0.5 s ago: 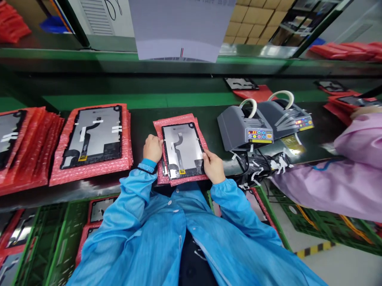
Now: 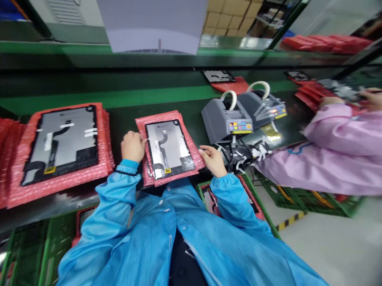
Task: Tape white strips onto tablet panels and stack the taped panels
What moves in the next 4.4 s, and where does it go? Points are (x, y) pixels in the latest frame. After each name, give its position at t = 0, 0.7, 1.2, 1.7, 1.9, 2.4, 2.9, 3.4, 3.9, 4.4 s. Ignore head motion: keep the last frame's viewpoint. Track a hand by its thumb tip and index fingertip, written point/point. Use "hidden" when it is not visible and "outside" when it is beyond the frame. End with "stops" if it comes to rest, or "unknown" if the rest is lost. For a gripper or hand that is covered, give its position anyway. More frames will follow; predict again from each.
white tape strip: (202, 151) (176, 138) (166, 139) (165, 138) (167, 136) (167, 136) (167, 136) hidden hidden hidden
white tape strip: (234, 139) (234, 139) (234, 139) (234, 139) (234, 139) (240, 138) (237, 138) (207, 141) (186, 140) (185, 143)
white tape strip: hidden hidden hidden hidden hidden hidden (251, 136) (223, 128) (204, 125) (196, 128)
left hand: (146, 139)/(144, 141) (164, 151)/(167, 142) (165, 153)/(168, 142) (165, 153)/(167, 142) (165, 152)/(167, 140) (163, 148)/(165, 136) (165, 144)/(167, 136) (186, 141)/(184, 137) (183, 139)/(178, 143) (181, 141)/(180, 145)
right hand: (202, 149)/(203, 148) (176, 133)/(178, 140) (168, 135)/(168, 139) (165, 136)/(174, 136) (186, 136)/(193, 144) (243, 135)/(239, 143) (239, 135)/(247, 140) (212, 141)/(223, 135) (191, 140)/(202, 131) (187, 140)/(197, 133)

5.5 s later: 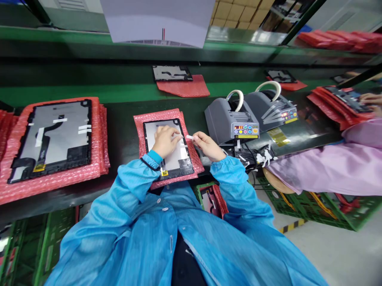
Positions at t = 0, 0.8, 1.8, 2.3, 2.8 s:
tablet panel with black frame and flex cable: (168, 149) (168, 149) (168, 148) (167, 151) outside
red bubble wrap sleeve: (167, 149) (167, 149) (167, 150) (167, 155) outside
white tape strip: hidden hidden (164, 135) (163, 134) (2, 59)
white tape strip: (184, 146) (184, 146) (184, 145) (183, 144) (63, 75)
white tape strip: (190, 137) (184, 142) (183, 141) (182, 138) (67, 70)
left hand: (179, 138)/(179, 137) (180, 139)/(178, 144) (143, 145)/(142, 148) (137, 145)/(140, 148) outside
right hand: (191, 136)/(193, 141) (185, 140)/(188, 142) (183, 138)/(188, 140) (175, 142)/(179, 142) (51, 79)/(70, 60)

